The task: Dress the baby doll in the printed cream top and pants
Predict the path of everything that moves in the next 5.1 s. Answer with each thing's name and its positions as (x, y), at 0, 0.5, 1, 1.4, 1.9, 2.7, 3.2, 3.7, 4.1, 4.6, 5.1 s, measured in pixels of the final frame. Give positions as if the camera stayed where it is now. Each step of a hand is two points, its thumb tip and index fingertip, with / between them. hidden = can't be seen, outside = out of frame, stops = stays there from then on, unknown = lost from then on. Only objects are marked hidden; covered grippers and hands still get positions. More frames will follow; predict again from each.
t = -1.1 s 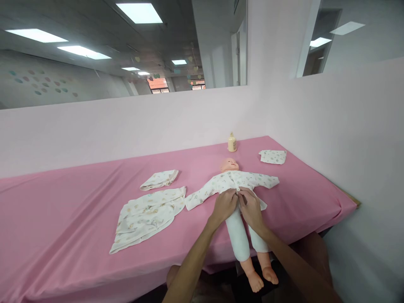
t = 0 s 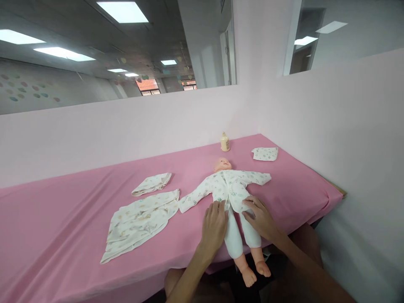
printed cream baby pants: (265, 154) (265, 154) (265, 154) (265, 154) (265, 154) (259, 151) (251, 154) (237, 208) (243, 202) (292, 263) outside
left hand: (223, 215)/(226, 205) (206, 204)/(211, 197) (210, 183)/(211, 182) (211, 204)/(211, 202) unknown
right hand: (246, 212)/(239, 204) (248, 199)/(244, 204) (238, 174)/(236, 174) (250, 187)/(253, 192) (252, 172)/(252, 174) (268, 148)/(265, 148) (268, 108)/(265, 114) (259, 163)/(259, 162) (252, 198)/(249, 195) (272, 174)/(273, 181) (270, 221)/(255, 209)

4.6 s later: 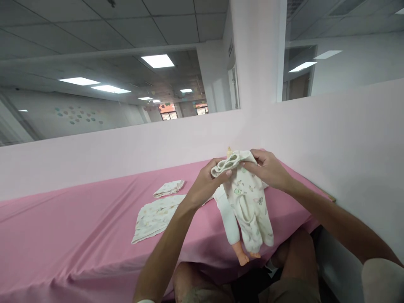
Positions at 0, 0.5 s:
printed cream baby pants: (246, 198) (227, 219)
left hand: (234, 171)/(231, 165) (231, 173)/(228, 184)
right hand: (243, 163)/(246, 168) (239, 182)/(234, 180)

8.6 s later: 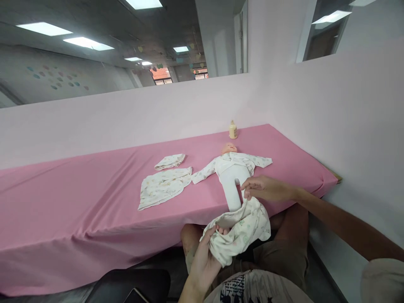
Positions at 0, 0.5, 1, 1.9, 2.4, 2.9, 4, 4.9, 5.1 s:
printed cream baby pants: (240, 231) (212, 251) (235, 243) (233, 234) (233, 218) hidden (229, 208) (246, 228) (240, 215)
left hand: (218, 228)/(216, 227) (200, 233)/(199, 228) (223, 223)/(224, 214) (222, 212)/(226, 202) (222, 214)/(227, 200) (226, 222)/(226, 214) (230, 215)/(220, 204) (233, 198)/(230, 199) (227, 189)/(225, 185)
right hand: (247, 192)/(240, 193) (236, 214)/(232, 217) (234, 204)/(221, 206) (229, 237)/(219, 225) (236, 210)/(232, 210) unknown

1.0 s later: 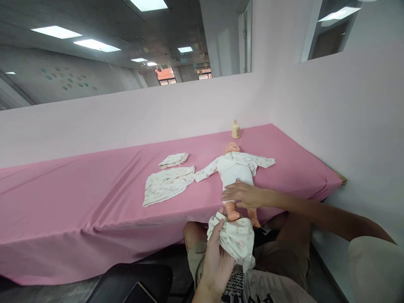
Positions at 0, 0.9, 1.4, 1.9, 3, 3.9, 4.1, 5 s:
printed cream baby pants: (237, 240) (235, 231) (235, 216) hidden (232, 206) (247, 226) (242, 214) (238, 213)
left hand: (225, 220)/(226, 212) (224, 209)/(228, 200) (225, 212)/(229, 198) (228, 220)/(228, 212) (232, 213)/(222, 202) (235, 196)/(232, 197) (230, 187)/(227, 184) (232, 173)/(230, 169)
right hand: (236, 202)/(224, 204) (231, 234)/(221, 222) (238, 209)/(234, 208) unknown

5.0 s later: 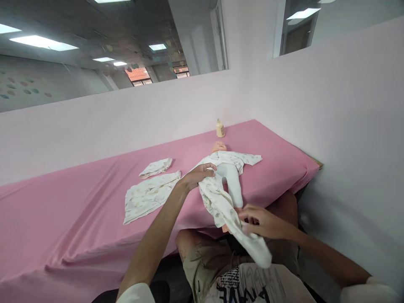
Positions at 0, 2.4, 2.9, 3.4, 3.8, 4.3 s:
printed cream baby pants: (227, 214) (234, 196) (235, 197) (237, 198) (240, 198) (228, 202)
right hand: (243, 225)/(237, 216) (269, 193)/(263, 190) unknown

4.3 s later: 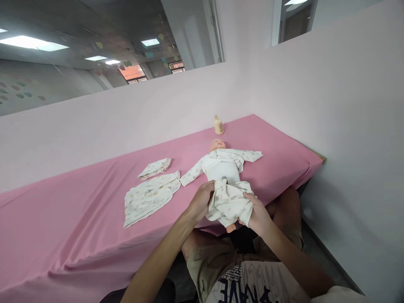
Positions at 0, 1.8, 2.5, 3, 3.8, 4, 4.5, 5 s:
printed cream baby pants: (229, 203) (236, 219) (249, 219) (245, 214) (244, 206) (243, 204) (240, 201) (240, 201)
right hand: (242, 192)/(236, 193) (241, 208)/(243, 199) (257, 204)/(254, 197) (252, 197)/(247, 194) (249, 196)/(243, 197) (245, 202)/(248, 202) (254, 209)/(247, 205) (249, 200)/(249, 185)

